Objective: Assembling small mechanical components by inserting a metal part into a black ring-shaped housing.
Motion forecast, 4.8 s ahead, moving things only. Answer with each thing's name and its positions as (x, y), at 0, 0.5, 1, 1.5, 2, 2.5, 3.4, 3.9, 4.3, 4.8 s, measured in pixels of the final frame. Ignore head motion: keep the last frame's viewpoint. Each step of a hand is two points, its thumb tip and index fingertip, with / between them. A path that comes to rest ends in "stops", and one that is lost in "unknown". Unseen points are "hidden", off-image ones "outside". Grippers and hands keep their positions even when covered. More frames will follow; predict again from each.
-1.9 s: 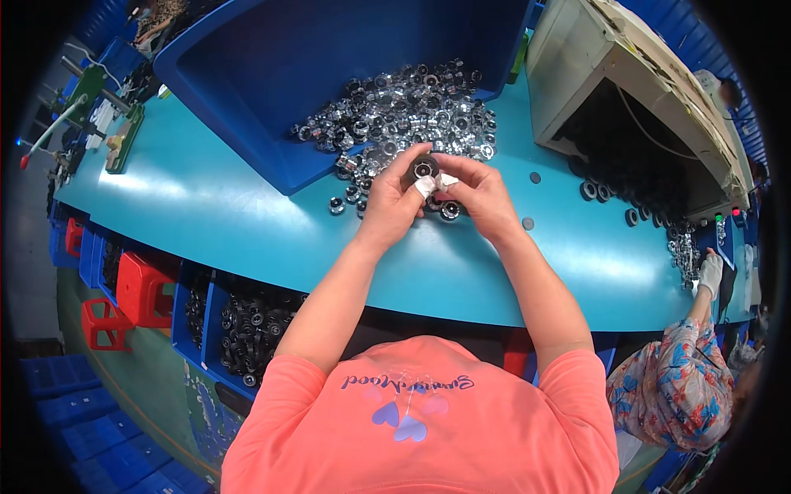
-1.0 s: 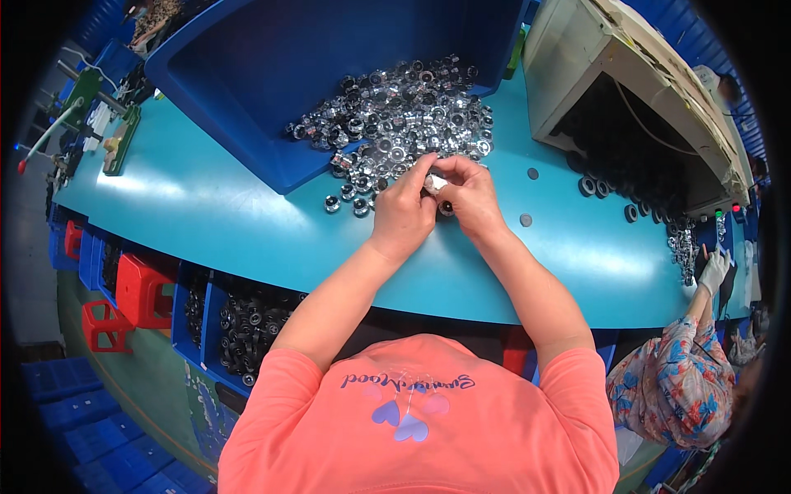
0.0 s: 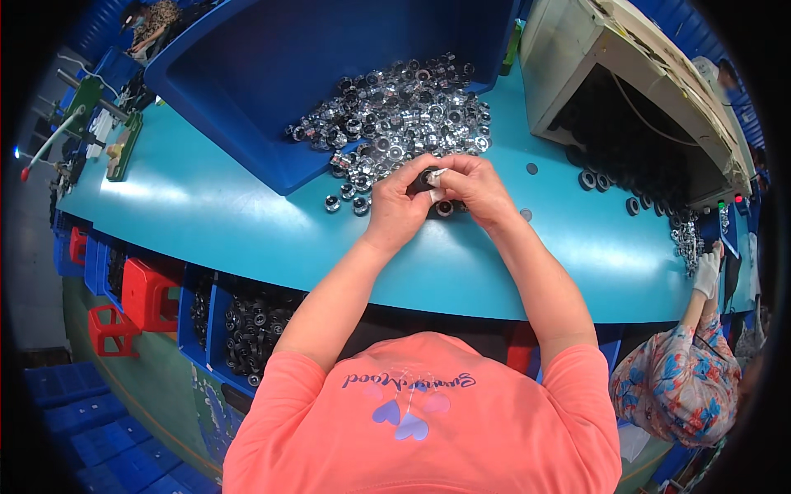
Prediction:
black ring with chrome hub: (429, 178) (426, 175) (427, 170) (423, 173) (431, 177) (430, 176) (414, 198) (383, 235) hidden hidden
left hand: (440, 192)/(440, 162) (440, 193)/(437, 156) (427, 172)/(437, 154) (415, 168)/(430, 158) (444, 194)/(440, 152) (437, 188)/(435, 151) (380, 189)/(419, 206) (349, 227)/(398, 237) (246, 314)/(242, 306) (427, 254)/(432, 246)
right hand: (436, 178)/(427, 168) (439, 175)/(430, 167) (443, 165)/(429, 157) (433, 178)/(428, 151) (439, 167)/(435, 174) (442, 163)/(433, 174) (419, 220)/(407, 205) (426, 196)/(404, 187) (441, 179)/(429, 166) (577, 118)/(575, 111)

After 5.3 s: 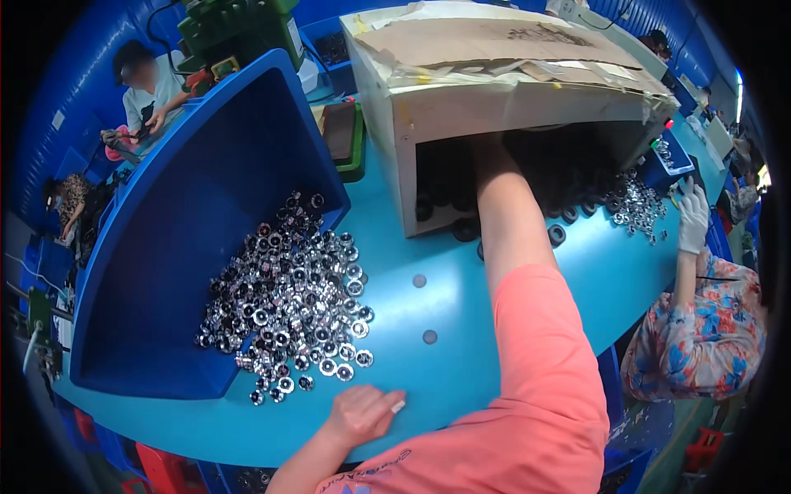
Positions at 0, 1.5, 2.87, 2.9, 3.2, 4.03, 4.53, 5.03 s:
black rubber ring: hidden (428, 258) (313, 355) (313, 354) (312, 354) (324, 349) stops
chrome metal hub: hidden hidden (359, 284) (359, 284) (354, 296) (343, 338) (341, 347) (340, 336)
left hand: (393, 402)/(398, 397) (395, 392)/(398, 389) (282, 351)/(317, 329) (282, 350)/(317, 329) (288, 354)/(313, 328) (338, 362)/(309, 330) (336, 369)/(316, 331) (335, 368)/(315, 328)
right hand: (451, 98)/(459, 85) (440, 274)/(434, 264) (366, 287)/(351, 273) (366, 288)/(351, 274) (360, 306)/(346, 291) (347, 345)/(338, 335) (344, 347)/(333, 341) (350, 343)/(332, 325)

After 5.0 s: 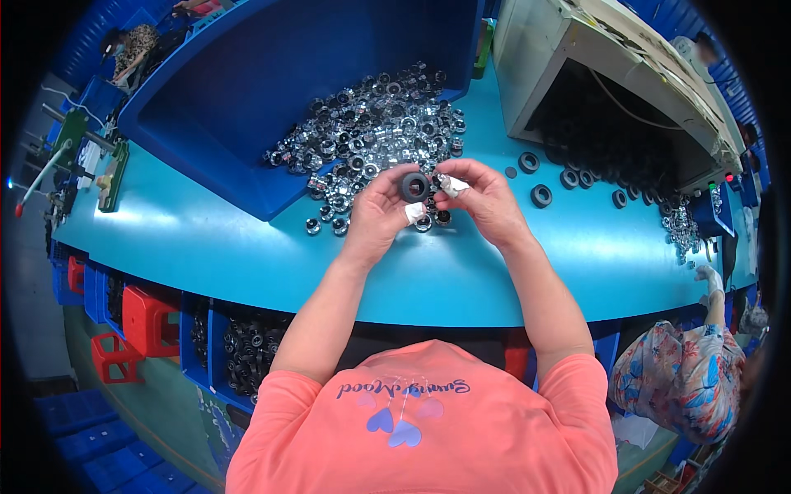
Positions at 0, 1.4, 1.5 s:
right hand: (448, 189)/(436, 169) (432, 199)/(420, 196) (432, 198)/(422, 195)

